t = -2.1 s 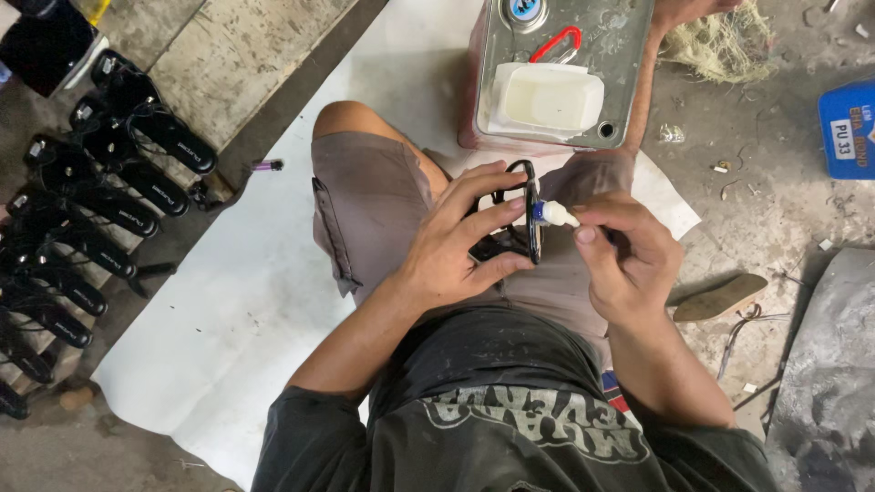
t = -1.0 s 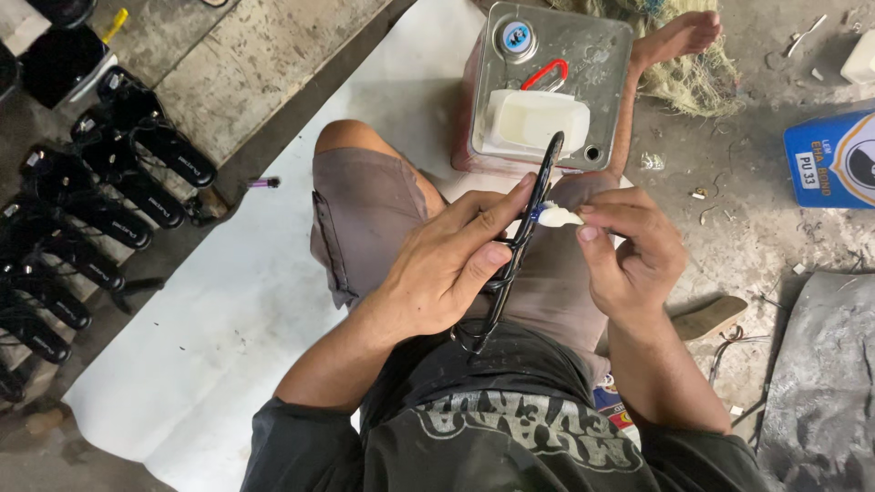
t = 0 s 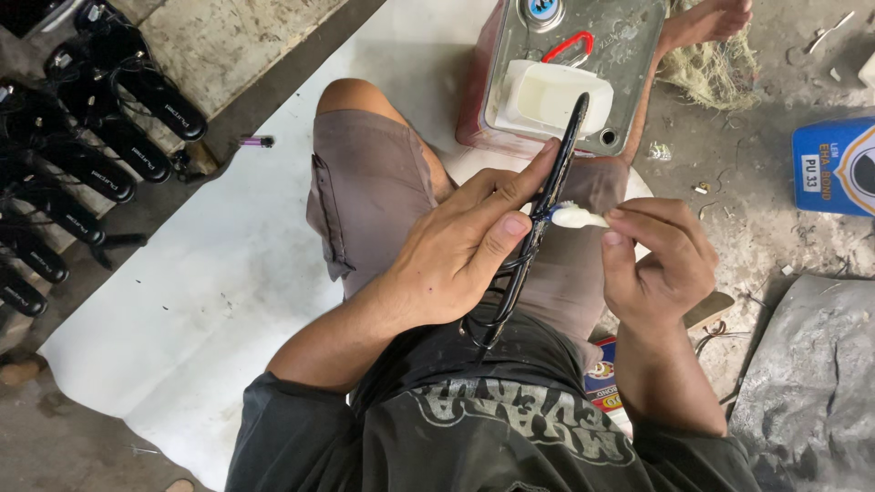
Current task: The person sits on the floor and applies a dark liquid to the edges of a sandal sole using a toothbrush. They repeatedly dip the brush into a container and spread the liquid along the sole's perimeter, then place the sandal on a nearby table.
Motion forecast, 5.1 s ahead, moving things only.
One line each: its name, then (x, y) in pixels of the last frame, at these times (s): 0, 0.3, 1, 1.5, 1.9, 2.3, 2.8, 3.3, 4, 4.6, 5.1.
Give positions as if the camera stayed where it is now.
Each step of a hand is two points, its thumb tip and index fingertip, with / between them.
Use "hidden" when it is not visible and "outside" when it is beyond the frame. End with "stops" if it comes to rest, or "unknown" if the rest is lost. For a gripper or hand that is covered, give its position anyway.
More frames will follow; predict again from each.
black strappy sandal with tan underside: (533, 225) (535, 221) (532, 210) (481, 239) (489, 219) (524, 224) (539, 215) (537, 201) (527, 196) stops
white and blue toothbrush: (596, 220) (584, 235) (584, 235) (599, 126) (643, 134) (574, 248) (584, 244) (582, 257) (585, 255) (584, 273) (593, 275)
left hand: (523, 218)/(547, 144) (522, 215)/(546, 141) (515, 197)/(528, 127) (450, 179)/(498, 196) (448, 185)/(467, 168) (506, 214)/(518, 207) (513, 211)/(525, 204) (510, 191)/(521, 187) (500, 186)/(512, 182) (493, 173)/(508, 170) (490, 176)/(504, 172)
right hand: (612, 220)/(622, 215) (594, 230)/(605, 225) (594, 233)/(607, 227) (604, 128)/(599, 118) (628, 136)/(635, 122) (584, 245)/(582, 235) (592, 247)/(602, 237) (588, 251)/(597, 242) (597, 247)/(603, 242) (593, 263)/(599, 256) (599, 269)/(603, 266)

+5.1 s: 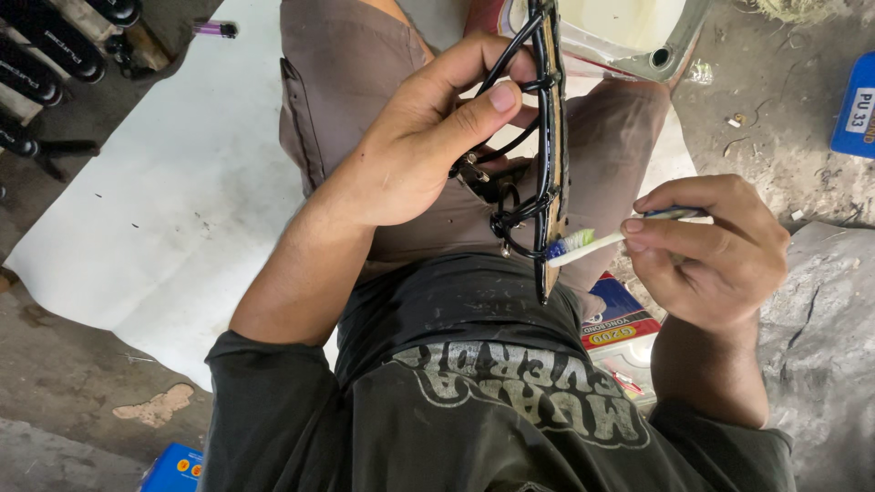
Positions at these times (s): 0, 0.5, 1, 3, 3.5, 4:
black strappy sandal with tan underside: (550, 134) (513, 70) (560, 165) hidden hidden hidden
white and blue toothbrush: (622, 235) (674, 131) outside (751, 224) (752, 224) (780, 207)
left hand: (509, 97)/(528, 92) (453, 108)/(462, 22) (507, 216)/(506, 189) unknown
right hand: (631, 227)/(638, 225) (672, 162)/(645, 121) (677, 95)/(615, 61) (781, 193)/(760, 199) (780, 197)/(760, 204) (805, 189)/(783, 191)

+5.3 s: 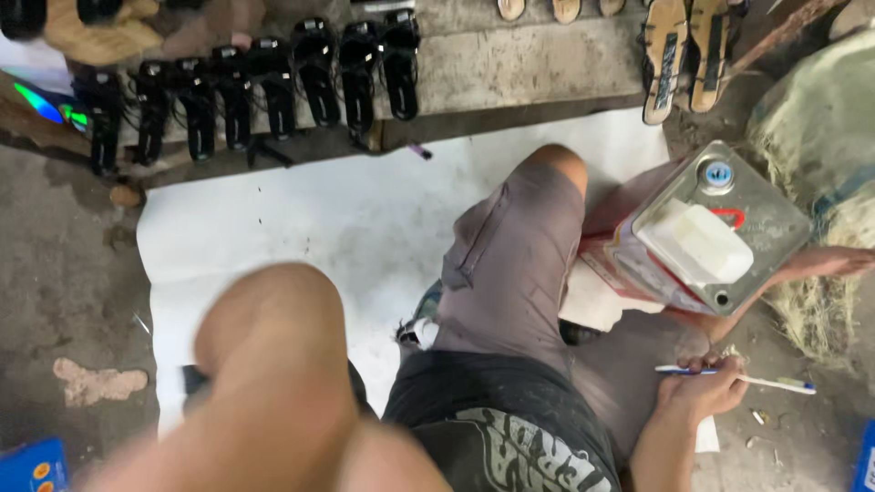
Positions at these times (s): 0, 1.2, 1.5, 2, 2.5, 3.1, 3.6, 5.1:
white and blue toothbrush: (736, 376) (672, 267) (709, 248) (696, 322) (685, 312) (671, 299) (680, 292) (662, 333)
black strappy sandal with tan underside: (401, 68) (466, 69) (690, 181) (644, 258) (641, 236) (671, 223) (681, 236) (700, 262)
left hand: (395, 278)/(327, 176) (438, 157)/(436, 156) (574, 273)/(584, 274) (644, 234)/(648, 208) (623, 290)/(625, 208) (627, 295)/(639, 245) (633, 310)/(649, 272) (657, 328)/(699, 246)
right hand: (735, 349)/(728, 351) (618, 263)/(624, 270) (624, 264)/(651, 261) (651, 327)/(677, 322) (739, 255)/(732, 244) (679, 320)/(691, 306) (688, 311)/(702, 300) (672, 334)/(686, 331)

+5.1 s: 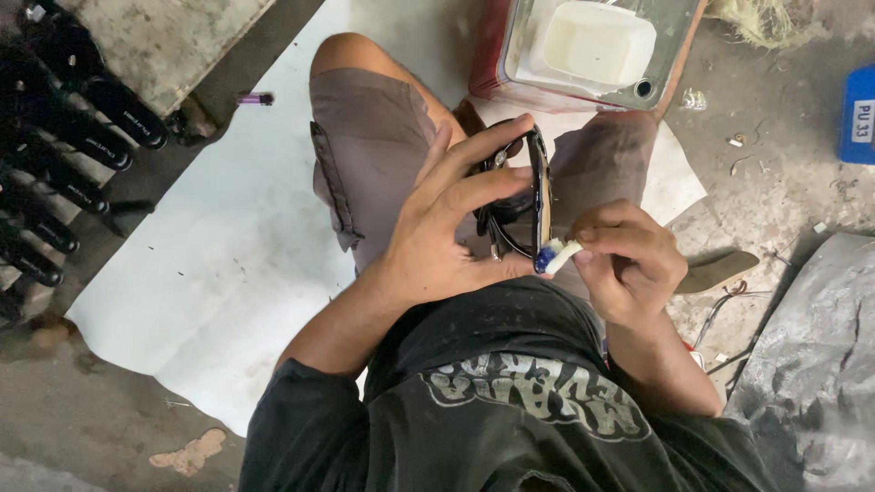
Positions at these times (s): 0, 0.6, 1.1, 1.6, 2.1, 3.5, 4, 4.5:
white and blue toothbrush: (569, 251) (597, 187) (597, 204) (616, 204) (604, 227) (653, 60) (645, 136) (569, 205)
black strappy sandal with tan underside: (530, 198) (555, 236) (535, 252) (527, 249) (523, 238) (503, 263) (496, 245) (532, 253)
left hand: (539, 275)/(523, 173) (545, 243)/(571, 124) (525, 213)/(552, 112) (520, 206)/(545, 111) (511, 207)/(534, 104) (460, 205)/(515, 186) (447, 170)/(508, 178) (499, 185)/(519, 135)
right hand: (579, 247)/(592, 236) (606, 196)/(622, 188) (613, 197)/(630, 191) (630, 202)/(649, 196) (613, 217)/(627, 210) (652, 60)/(649, 50) (657, 145)/(656, 137) (584, 209)/(589, 199)

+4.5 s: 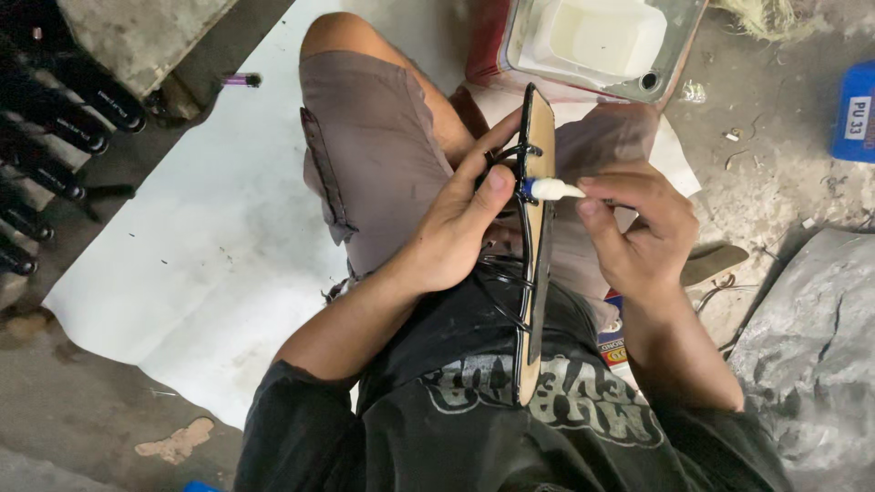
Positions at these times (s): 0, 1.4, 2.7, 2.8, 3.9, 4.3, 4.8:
white and blue toothbrush: (571, 191) (590, 206) (627, 216) (624, 215) (633, 155) (614, 154) (601, 195)
black strappy sandal with tan underside: (533, 243) (533, 238) (521, 97) (523, 96) (539, 121) (562, 142) (566, 146)
left hand: (502, 171)/(522, 114) (496, 174)/(514, 114) (450, 187)/(518, 138) (449, 190)/(542, 136) (491, 167)/(524, 126) (518, 197)/(551, 152) (525, 191)/(553, 134)
right hand: (587, 196)/(593, 186) (600, 207)/(613, 197) (555, 233)/(560, 202) (553, 234)/(557, 204) (646, 161)/(642, 148) (630, 160)/(644, 155) (615, 194)/(625, 188)

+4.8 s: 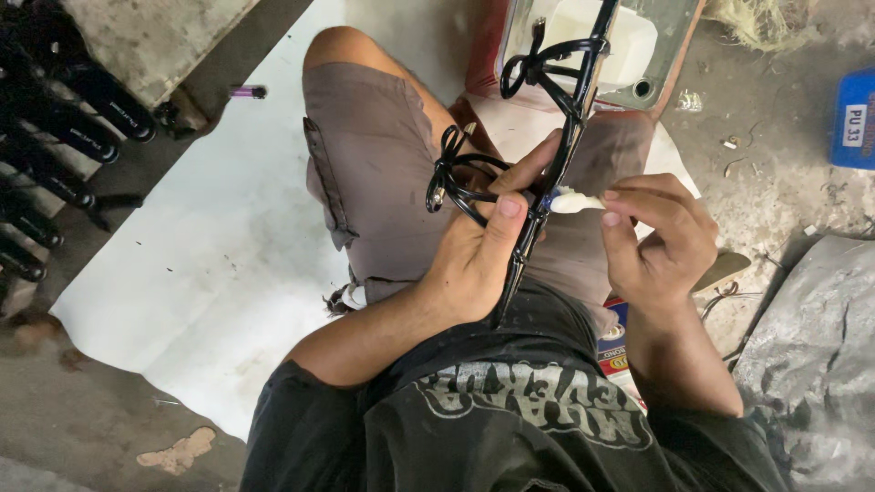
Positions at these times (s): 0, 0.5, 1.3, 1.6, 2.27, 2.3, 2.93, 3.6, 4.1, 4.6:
white and blue toothbrush: (595, 204) (576, 225) (572, 234) (562, 260) (573, 236) (572, 239) (550, 269) (553, 247) (616, 263) (676, 91)
black strappy sandal with tan underside: (558, 157) (546, 147) (540, 151) (525, 142) (530, 146) (529, 144) (498, 138) (506, 134) (548, 124) (576, 120)
left hand: (518, 199)/(546, 146) (507, 191)/(541, 131) (501, 190)/(531, 130) (487, 182)/(516, 114) (490, 181)/(522, 119) (489, 178)/(519, 117) (457, 160)/(479, 101) (462, 166)/(481, 93) (529, 187)/(534, 127) (574, 169)/(552, 96)
right hand: (608, 203)/(617, 197) (595, 220)/(602, 216) (587, 231)/(594, 226) (580, 249)/(585, 246) (588, 238)/(596, 232) (585, 241)/(592, 236) (568, 258)/(573, 253) (569, 246)/(573, 238) (584, 194)/(624, 192) (660, 114)/(674, 99)

